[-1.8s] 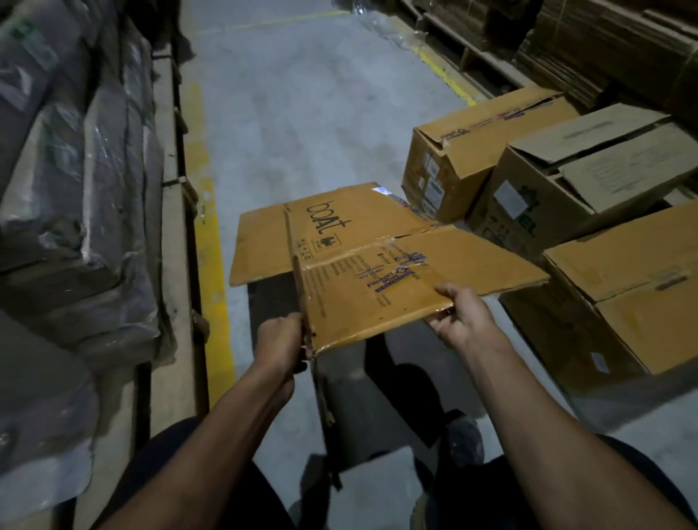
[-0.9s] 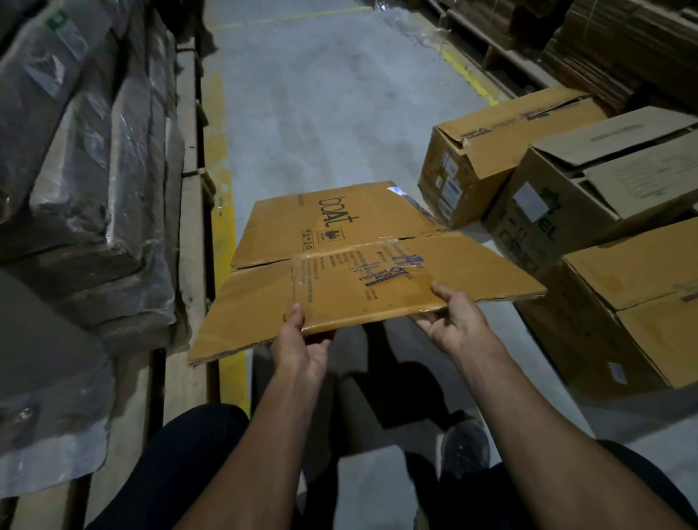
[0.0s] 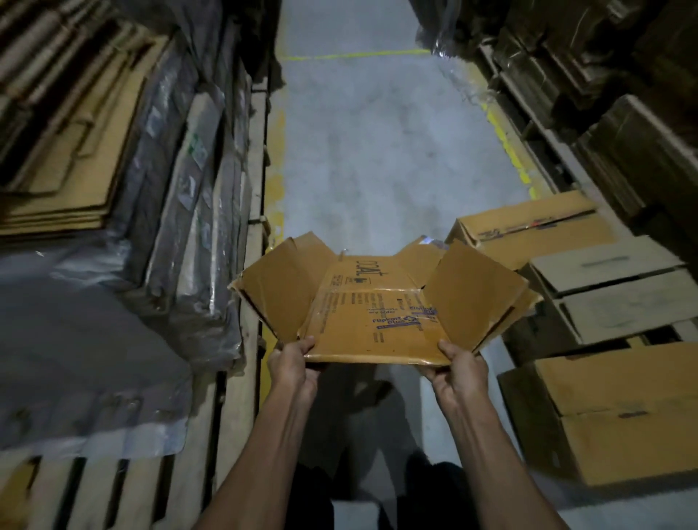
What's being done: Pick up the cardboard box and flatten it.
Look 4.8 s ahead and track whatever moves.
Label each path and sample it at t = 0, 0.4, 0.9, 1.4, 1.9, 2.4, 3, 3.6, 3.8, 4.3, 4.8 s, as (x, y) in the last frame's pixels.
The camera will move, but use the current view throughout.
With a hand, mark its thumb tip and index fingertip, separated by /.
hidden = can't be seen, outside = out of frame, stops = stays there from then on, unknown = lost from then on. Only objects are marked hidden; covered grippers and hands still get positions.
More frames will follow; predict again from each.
flattened brown boAt cardboard box: (371, 292) (459, 220) outside outside outside outside outside outside outside outside outside
left hand: (315, 342)/(308, 336) (359, 297)/(342, 284) (397, 199)/(396, 191) (131, 18)/outside outside outside outside outside outside (125, 55)/(124, 69) (260, 117)/(253, 116)
right hand: (435, 346)/(445, 333) (526, 271)/(525, 257) (675, 113)/outside outside outside outside outside outside outside (157, 54)/(175, 60) (314, 122)/(349, 121)

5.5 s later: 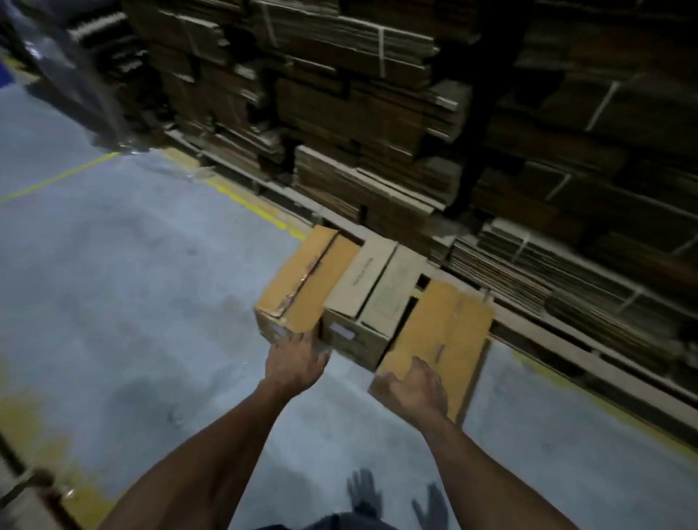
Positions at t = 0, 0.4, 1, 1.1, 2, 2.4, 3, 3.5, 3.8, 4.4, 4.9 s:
plain brown taped cardboard box: (438, 350) (438, 350) (438, 350) (438, 350) (432, 389) (394, 451) (279, 483) (262, 449) (262, 451) (270, 473) (279, 522)
left hand: (327, 351)/(311, 339) (410, 331)/(391, 324) (406, 348)/(384, 348) (404, 356)/(381, 355) (404, 400)/(382, 397) (357, 450)/(337, 464) outside outside outside outside outside
right hand: (386, 367)/(416, 355) (462, 353)/(488, 355) (453, 367)/(476, 376) (452, 368)/(476, 378) (444, 431)/(461, 446) unknown

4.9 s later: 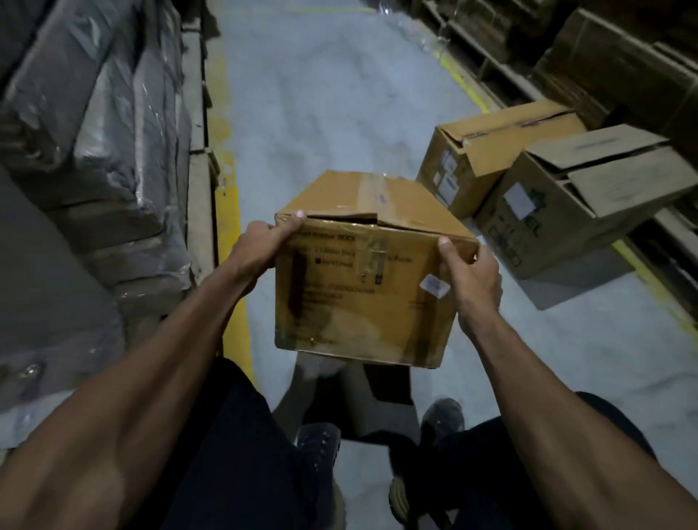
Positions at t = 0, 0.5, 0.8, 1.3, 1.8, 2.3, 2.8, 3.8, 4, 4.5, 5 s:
plain brown taped cardboard box: (371, 262) (386, 210) (389, 192) (394, 184) (379, 248) (369, 264) (365, 257) (363, 276) (371, 273) (373, 273) (350, 271)
left hand: (304, 206)/(290, 246) (332, 267)/(300, 188) (331, 268)/(301, 197) (332, 253)/(307, 189) (339, 180)/(300, 144) (340, 180)/(292, 123) (320, 289)/(286, 297) (324, 299)/(293, 300) (337, 304)/(310, 287) (389, 309)/(374, 300) (306, 296)/(304, 288)
right hand: (446, 235)/(460, 244) (447, 180)/(505, 158) (443, 183)/(493, 153) (420, 269)/(462, 218) (445, 202)/(479, 175) (439, 178)/(485, 150) (388, 315)/(424, 309) (394, 307)/(426, 288) (402, 300)/(433, 283) stops

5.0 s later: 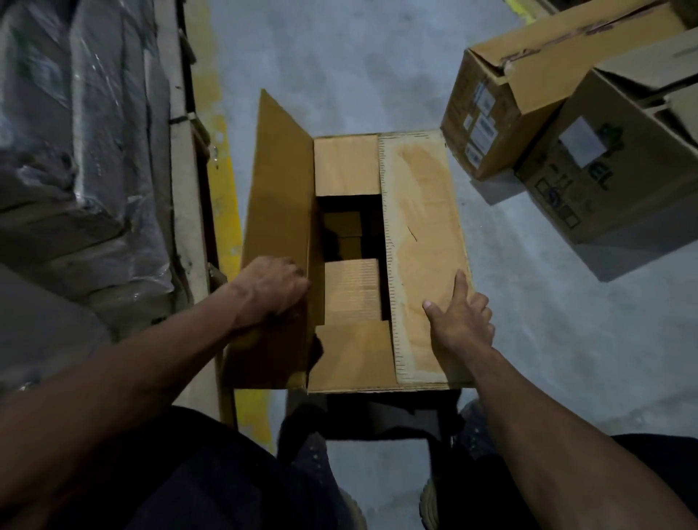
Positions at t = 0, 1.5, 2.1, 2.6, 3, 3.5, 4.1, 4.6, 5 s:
plain brown taped cardboard box: (358, 262) (350, 250) (381, 251) (373, 249) (368, 251) (372, 254) (369, 266) (361, 276) (357, 305)
left hand: (301, 303)/(299, 289) (278, 291)/(279, 309) (296, 299)/(295, 319) (295, 300)/(293, 315) (371, 307)/(359, 288) (376, 278)/(379, 284) (392, 403)/(379, 388) (370, 416)/(367, 407) (392, 434)/(371, 408)
right hand: (427, 296)/(465, 271) (366, 308)/(389, 312) (469, 295)/(472, 280) (454, 291)/(452, 288) (454, 283)/(456, 289) (467, 273)/(447, 295) (442, 300)/(450, 297) (442, 334)/(451, 323) (445, 342)/(456, 338)

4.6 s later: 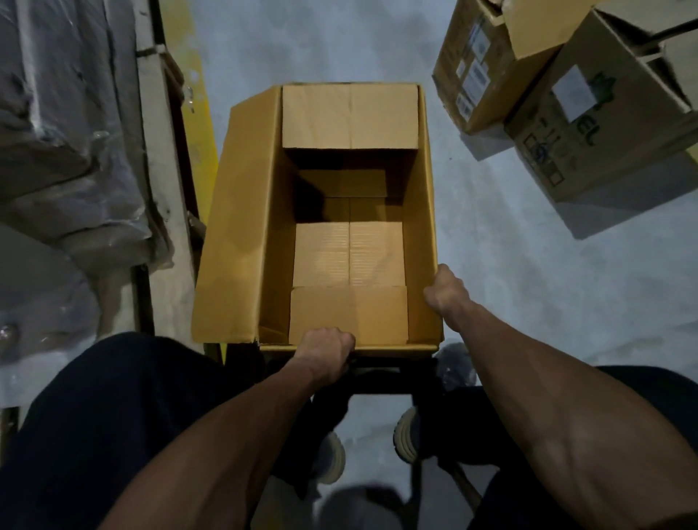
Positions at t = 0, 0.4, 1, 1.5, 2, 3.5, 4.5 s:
plain brown taped cardboard box: (344, 224) (339, 253) (343, 241) (347, 220) (350, 215) (354, 237) (367, 212)
left hand: (349, 357)/(347, 349) (368, 371)/(350, 349) (331, 142)/(339, 167) (331, 76)/(331, 90) (360, 111)/(350, 94) (280, 248)/(273, 254) (251, 199)/(247, 198)
right hand: (420, 282)/(429, 273) (423, 289)/(434, 285) (418, 222)/(427, 214) (417, 222)/(426, 215) (416, 221)/(425, 210) (428, 263)/(432, 257) (487, 208)/(480, 200)

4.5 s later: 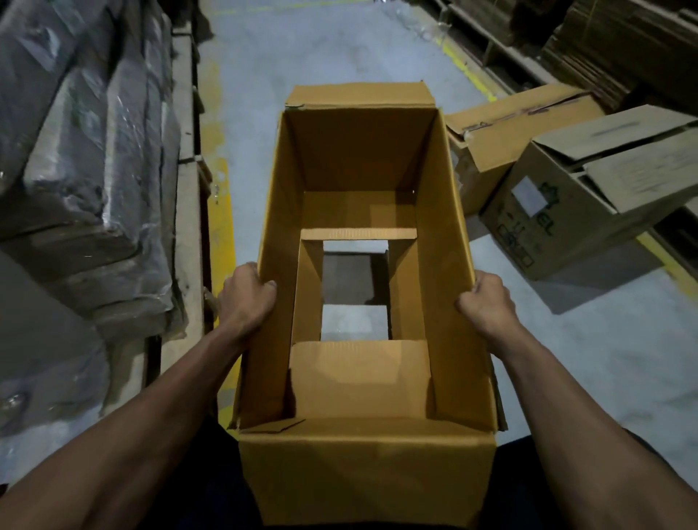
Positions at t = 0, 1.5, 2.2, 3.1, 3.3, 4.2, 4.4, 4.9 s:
plain brown taped cardboard box: (362, 290) (360, 276) (368, 246) (383, 261) (430, 267) (477, 239) (417, 216) (349, 193)
left hand: (269, 279)/(266, 277) (396, 375)/(381, 369) (277, 251)/(243, 219) (285, 282)/(276, 272) (311, 319)/(315, 286) (413, 301)/(409, 287) (382, 267)/(371, 270) (324, 145)/(314, 176)
right hand: (458, 287)/(453, 281) (457, 265)/(451, 256) (471, 262)/(463, 246) (484, 259)/(479, 246) (493, 256)/(492, 250) (476, 222)/(482, 218) (439, 210)/(469, 187) (432, 291)/(458, 301)

